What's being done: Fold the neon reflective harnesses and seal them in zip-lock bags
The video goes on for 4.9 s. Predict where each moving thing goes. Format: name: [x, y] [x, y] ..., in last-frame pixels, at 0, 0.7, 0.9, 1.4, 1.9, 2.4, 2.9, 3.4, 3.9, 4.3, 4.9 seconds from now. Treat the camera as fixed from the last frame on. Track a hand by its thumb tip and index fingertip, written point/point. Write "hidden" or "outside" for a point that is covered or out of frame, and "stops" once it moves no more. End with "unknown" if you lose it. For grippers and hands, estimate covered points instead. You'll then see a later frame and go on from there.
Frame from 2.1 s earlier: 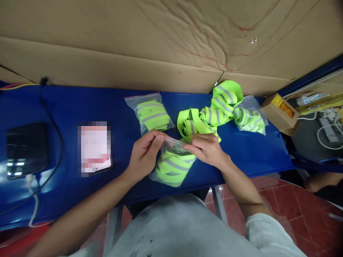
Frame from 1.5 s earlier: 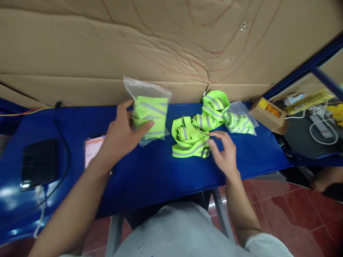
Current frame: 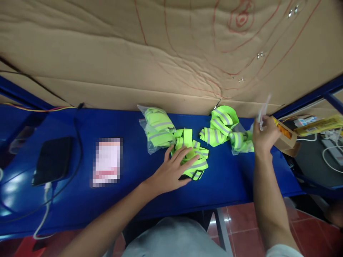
neon reflective harness: [190, 154] [187, 154] [185, 152] [185, 186] [183, 186] [178, 190] [187, 192] [177, 195] [197, 173] [192, 175] [184, 192]
clear zip-lock bag: [264, 113] [152, 163] [140, 154] [176, 129] stops
left hand: [188, 176]/[199, 157] [145, 176]/[149, 178] [130, 167]/[135, 168] [178, 148]/[182, 151] [178, 196]/[178, 171] [172, 193]/[175, 198] [179, 187]/[168, 163] [173, 176]/[171, 173] [144, 178]/[156, 158] [158, 192]/[172, 174] [154, 210]/[159, 188]
right hand: [255, 120]/[257, 116] [192, 179]/[192, 164] [186, 177]/[187, 157] [204, 199]/[200, 176] [212, 187]/[194, 163] [193, 194]/[192, 172] [198, 211]/[196, 211] [182, 206]/[187, 170] unknown

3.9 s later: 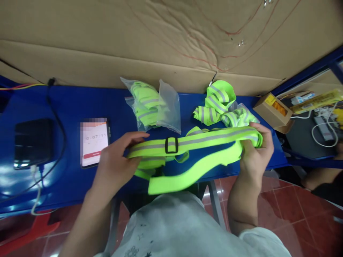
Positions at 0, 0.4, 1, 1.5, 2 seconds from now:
neon reflective harness: [190, 151] [186, 154] [178, 168] [181, 167] [187, 157]
left hand: [135, 157]/[146, 136] [152, 169]/[164, 152] [148, 185]/[153, 166] [152, 160]/[158, 153] [164, 150]/[165, 134]

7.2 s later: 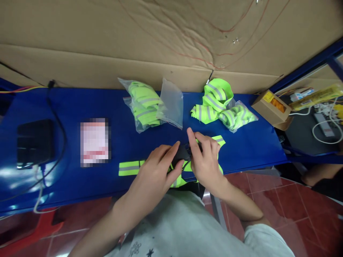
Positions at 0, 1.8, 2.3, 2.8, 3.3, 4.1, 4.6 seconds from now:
neon reflective harness: [183, 164] [180, 112] [179, 126] [179, 114] [176, 123] [174, 121] [178, 108]
left hand: [180, 162]/[182, 144] [198, 99]/[197, 74] [198, 113]/[199, 113] [195, 118]/[193, 116] [191, 111]/[193, 113] [194, 124]/[194, 130] [198, 123]/[203, 124]
right hand: [196, 150]/[190, 130] [184, 44]/[179, 75] [190, 84]/[196, 98] [188, 68]/[180, 71] [165, 112]/[159, 95] [181, 75]/[175, 85] [178, 74]/[186, 92]

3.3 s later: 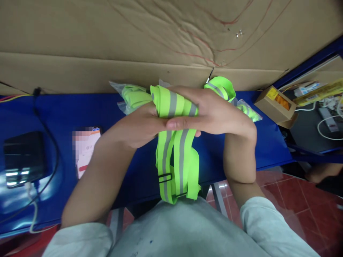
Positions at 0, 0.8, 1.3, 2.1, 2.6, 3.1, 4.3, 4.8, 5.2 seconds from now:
neon reflective harness: [178, 137] [176, 135] [180, 121] [171, 119] [191, 114] [195, 103] [194, 110] [177, 118] [181, 106]
left hand: [195, 123]/[196, 124] [199, 138]/[198, 142] [204, 136]/[209, 136] [193, 137]/[197, 131] [199, 145]/[202, 132] [180, 121]/[218, 131] [205, 138]/[206, 141] [193, 140]/[197, 137] [192, 129]/[196, 123]
right hand: [164, 127]/[157, 104] [182, 84]/[175, 93] [179, 84]/[189, 100] [162, 119]/[165, 105] [178, 101]/[179, 80] [183, 89]/[190, 38] [196, 76]/[198, 94] [170, 120]/[164, 98] [173, 94]/[176, 77]

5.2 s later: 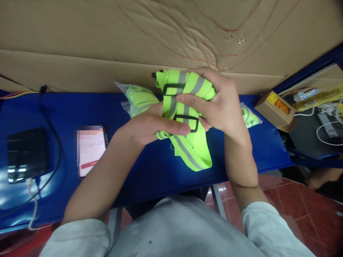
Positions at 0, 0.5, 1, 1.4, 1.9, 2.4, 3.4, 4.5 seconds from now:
neon reflective harness: [185, 107] [195, 87] [182, 106] [188, 93] [184, 102] [173, 101] [184, 83] [173, 88]
left hand: [195, 128]/[199, 123] [198, 133]/[202, 117] [184, 148]/[193, 134] [191, 124]/[195, 96] [198, 141]/[201, 132] [192, 138]/[191, 125] [189, 113]/[163, 77] [178, 103]/[177, 81]
right hand: [178, 95]/[181, 79] [196, 75]/[201, 82] [183, 88]/[188, 93] [191, 97]/[188, 73] [188, 80]/[191, 90] [166, 132]/[161, 76] [179, 75]/[179, 74] [186, 79]/[167, 65]

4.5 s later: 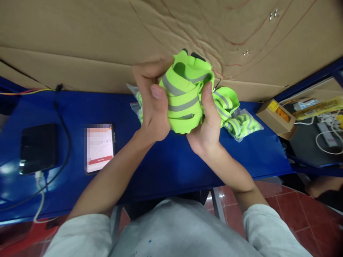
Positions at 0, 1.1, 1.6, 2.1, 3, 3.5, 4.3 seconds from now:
neon reflective harness: [185, 93] [184, 87] [184, 86] [237, 99] [202, 137] [202, 159] [189, 161]
clear zip-lock bag: hidden hidden hidden [185, 111] [180, 112] [159, 140] [157, 162]
right hand: [198, 86]/[179, 73] [189, 103]/[186, 84] [167, 101]/[175, 80] [232, 102]/[233, 93] [207, 146]/[205, 128] [202, 164]/[206, 145] [194, 167]/[192, 152]

